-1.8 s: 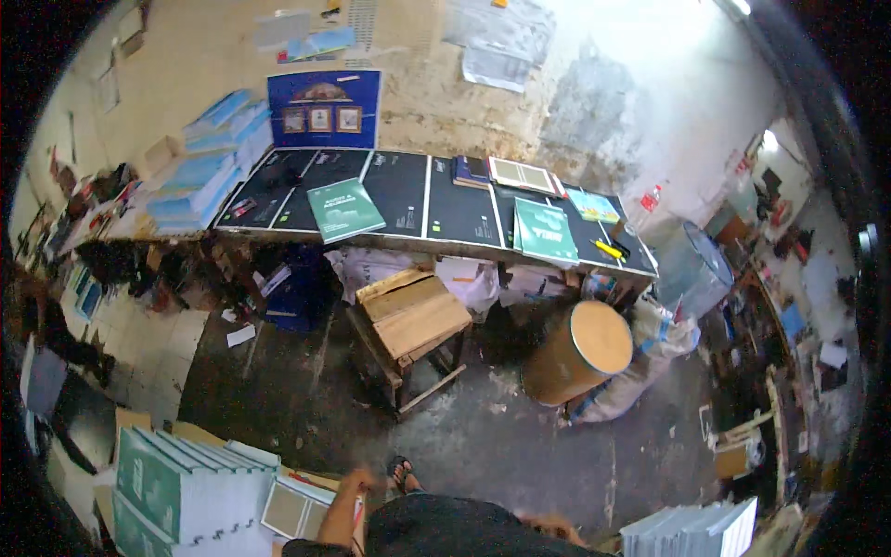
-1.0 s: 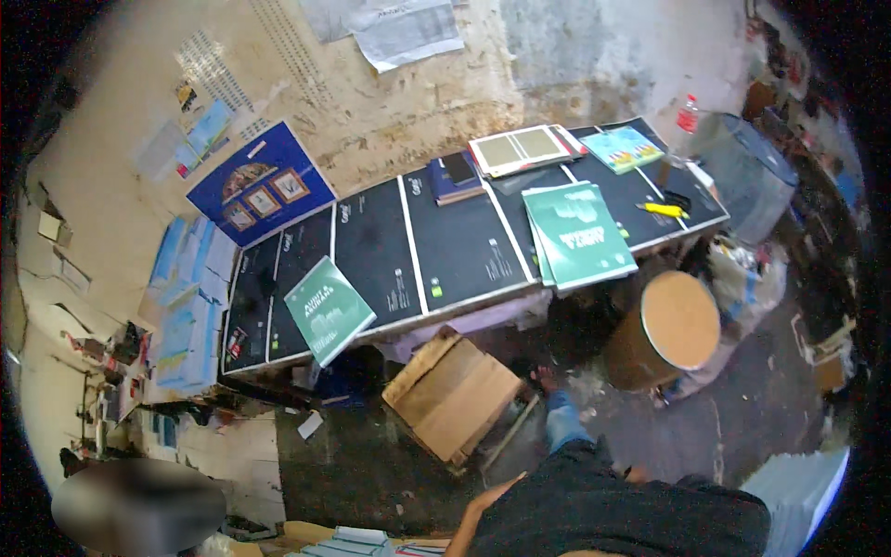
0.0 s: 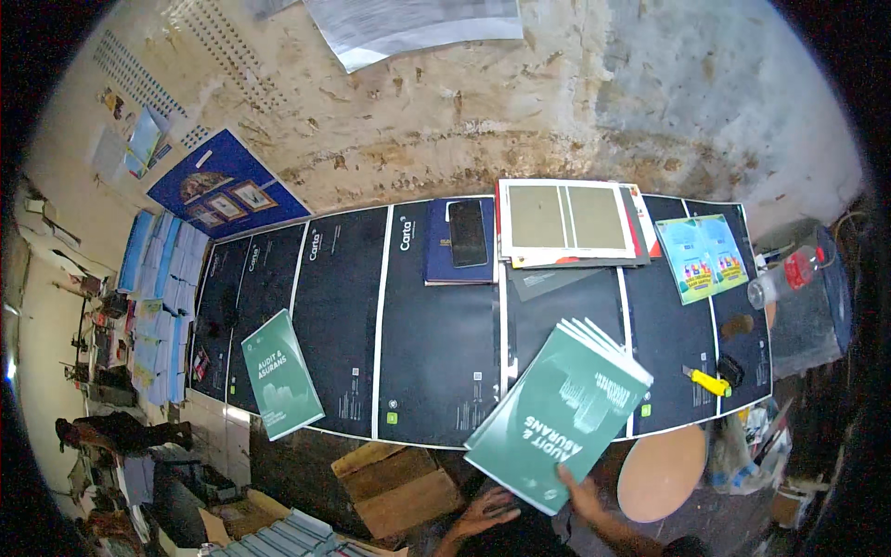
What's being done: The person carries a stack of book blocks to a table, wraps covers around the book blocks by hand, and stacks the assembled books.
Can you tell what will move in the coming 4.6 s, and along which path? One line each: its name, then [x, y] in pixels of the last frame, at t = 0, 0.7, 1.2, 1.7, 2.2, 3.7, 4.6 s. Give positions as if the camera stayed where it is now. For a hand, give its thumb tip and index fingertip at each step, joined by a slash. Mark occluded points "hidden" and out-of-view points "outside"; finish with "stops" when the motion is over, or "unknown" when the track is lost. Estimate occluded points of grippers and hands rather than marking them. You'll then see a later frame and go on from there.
stack of green Audit & Asurans books: [560, 415] [534, 426] [507, 471] [464, 420] [470, 408] [465, 429] [459, 412]
left hand: [509, 509]/[505, 492] [504, 462]/[496, 459] [496, 492]/[461, 461] [430, 458]/[381, 416] [443, 425]/[383, 381] [449, 434]/[392, 411] [450, 427]/[393, 403]
right hand: [559, 470]/[561, 467] [611, 366]/[618, 369] [591, 376]/[587, 364] [548, 333]/[568, 291] [548, 349]/[549, 319] [545, 386]/[553, 365] [530, 393]/[538, 346]

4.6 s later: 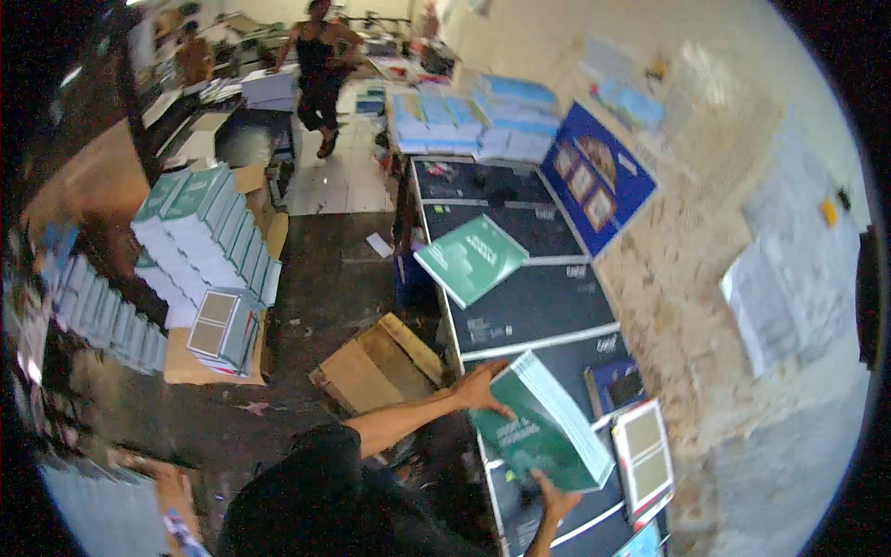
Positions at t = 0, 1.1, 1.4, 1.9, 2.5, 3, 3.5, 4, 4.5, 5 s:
stack of green Audit & Asurans books: [543, 426] [213, 390] [168, 357] [129, 352] [108, 326] [128, 295] [161, 244] [181, 248] stops
left hand: [509, 422]/[507, 371] [179, 397]/[189, 407] [138, 373]/[148, 385] [110, 373]/[118, 384] [93, 350]/[102, 357] [106, 337]/[115, 346] [147, 270]/[151, 279] [166, 271]/[163, 279] [170, 268]/[168, 278] [162, 255]/[163, 264]
right hand: [535, 475]/[568, 470] [228, 370]/[253, 361] [176, 332]/[193, 328] [132, 322]/[144, 317] [105, 299]/[121, 297] [124, 265]/[139, 257] [163, 225]/[175, 215] [188, 230]/[195, 225] stops

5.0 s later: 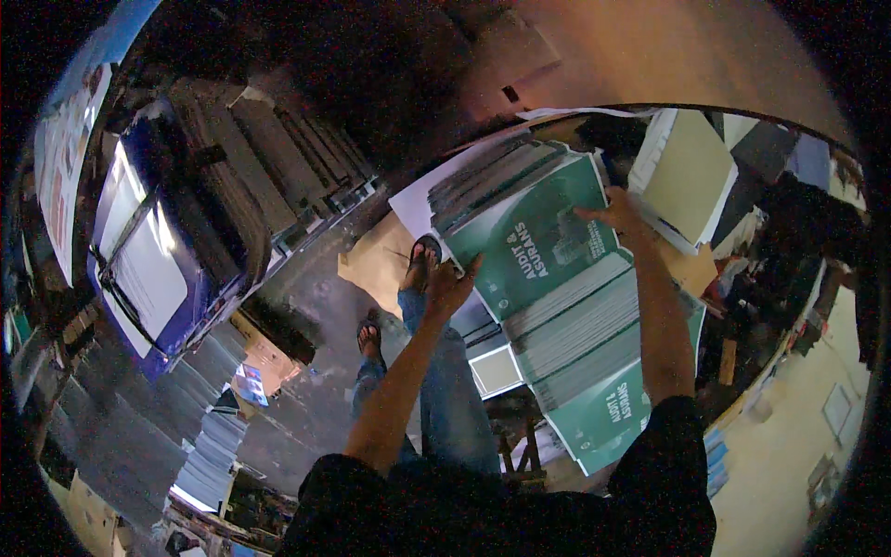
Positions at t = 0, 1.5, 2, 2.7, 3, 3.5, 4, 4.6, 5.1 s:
stack of green Audit & Asurans books: [532, 238] [497, 267] [505, 277] [504, 278] [504, 277] [502, 274] [492, 279] stops
left hand: [485, 259]/[468, 247] [479, 242]/[475, 215] [478, 241]/[473, 214] [475, 192]/[459, 192] [471, 194]/[458, 195] [463, 225]/[456, 203] [316, 269]/[316, 269] [305, 301]/[300, 301] [393, 338]/[391, 336]
right hand: [580, 214]/[591, 197] [481, 303]/[494, 296] [470, 296]/[497, 299] [470, 300]/[491, 300] [466, 299]/[496, 302] [461, 305]/[493, 299] [406, 335]/[409, 333] [396, 418]/[398, 418] [492, 385]/[499, 376]

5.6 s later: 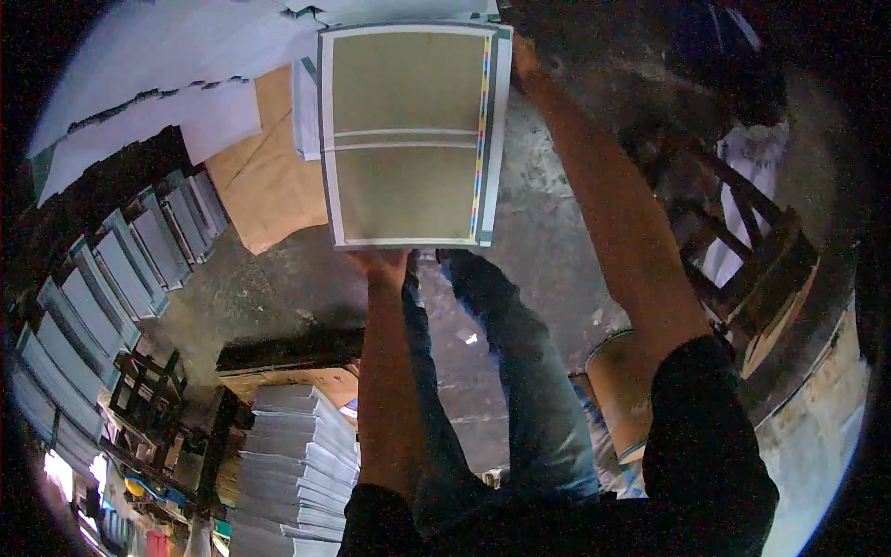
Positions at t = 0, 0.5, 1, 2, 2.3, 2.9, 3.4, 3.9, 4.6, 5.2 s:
stack of untrimmed book blocks: [414, 136] [445, 184] [463, 229] [701, 505] [748, 520] [778, 493] [807, 425] [817, 375] [852, 364] [850, 369]
olive-panel printed sheet with grey back: [411, 138] [444, 186] [465, 233] [704, 505] [747, 516] [779, 484] [805, 418] [819, 377] [843, 354] [816, 442]
left hand: [344, 226]/[362, 204] [328, 230]/[348, 208] [312, 268]/[338, 248] [767, 403]/[754, 372] [807, 454]/[799, 425] [833, 424]/[826, 411] [838, 377]/[826, 366] unknown
right hand: [507, 24]/[504, 15] [572, 161]/[546, 141] [539, 167]/[517, 167] [668, 490]/[660, 454] [712, 503]/[708, 480] [742, 491]/[741, 471] [764, 436]/[763, 416] [789, 402]/[785, 383] [837, 401]/[830, 403] [808, 462]/[805, 464]

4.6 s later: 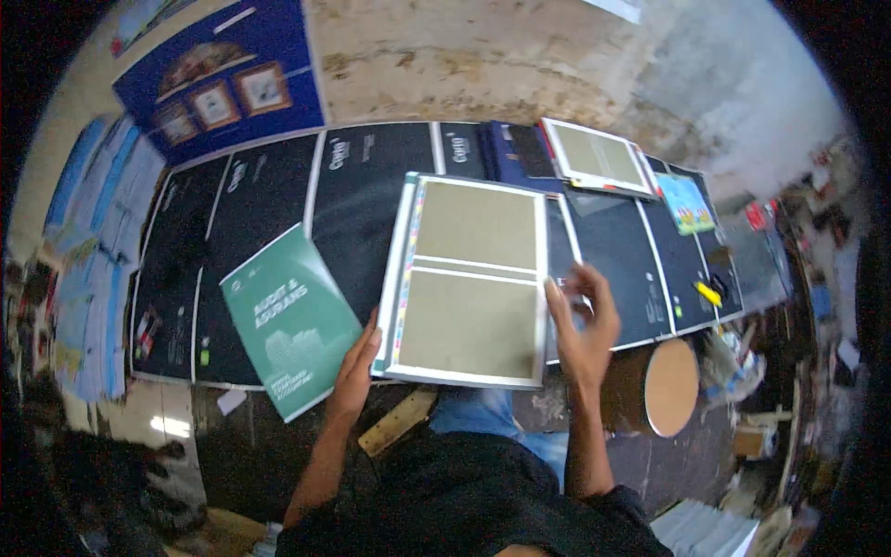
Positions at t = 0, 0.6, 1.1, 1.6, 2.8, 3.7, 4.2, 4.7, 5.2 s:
stack of untrimmed book blocks: [465, 281] [474, 280] [470, 281] [500, 268] [468, 280] [459, 312] [446, 305] [457, 280] [449, 281]
olive-panel printed sheet with grey back: [473, 276] [671, 205] [620, 168] stops
olive-panel printed sheet with grey back: hidden hidden hidden hidden hidden hidden [452, 307] [461, 275] [458, 277]
left hand: [377, 337]/[381, 316] [393, 333]/[386, 313] [401, 328]/[387, 307] [200, 222]/[188, 165] [394, 314]/[363, 317] [362, 361]/[348, 345] [325, 214]/[326, 196] [400, 207]/[385, 235] [381, 342]/[360, 296]
right hand: [548, 287]/[569, 275] [710, 216]/[717, 194] [597, 223]/[618, 188] [796, 247]/[806, 190] [526, 371]/[514, 341] [510, 385]/[503, 377] [567, 242]/[559, 204] [482, 392]/[499, 282] [489, 390]/[513, 300]

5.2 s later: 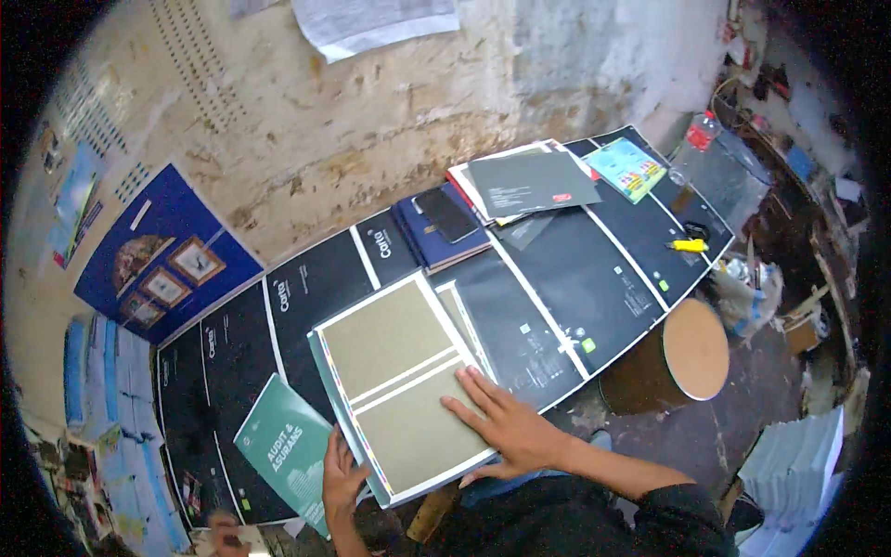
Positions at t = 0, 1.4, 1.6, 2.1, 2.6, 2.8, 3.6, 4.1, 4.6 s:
stack of untrimmed book blocks: [406, 387] [413, 383] [424, 378] [426, 376] [421, 365] [417, 370] [405, 383] [410, 386] [422, 381]
olive-panel printed sheet with grey back: [409, 383] [541, 188] [541, 188] [541, 188] [541, 188] [541, 188] [541, 188] [541, 188] hidden
single green Audit & Asurans book block: hidden [406, 381] [417, 378] [418, 377] [415, 365] [412, 370] [493, 321] [576, 290] [596, 307]
left hand: [373, 458]/[344, 423] [383, 427]/[347, 412] [481, 455]/[457, 414] [473, 456]/[466, 412] [461, 455]/[468, 414] [458, 467]/[450, 431] [483, 433]/[466, 392] [502, 443]/[471, 395] [494, 448]/[480, 407]
right hand: [470, 474]/[456, 391] [519, 380]/[510, 379] [510, 431]/[501, 429] [506, 433]/[498, 432] [505, 442]/[503, 418] [497, 456]/[483, 428] [494, 403]/[512, 374] [573, 339]/[583, 331] [644, 353]/[627, 333]

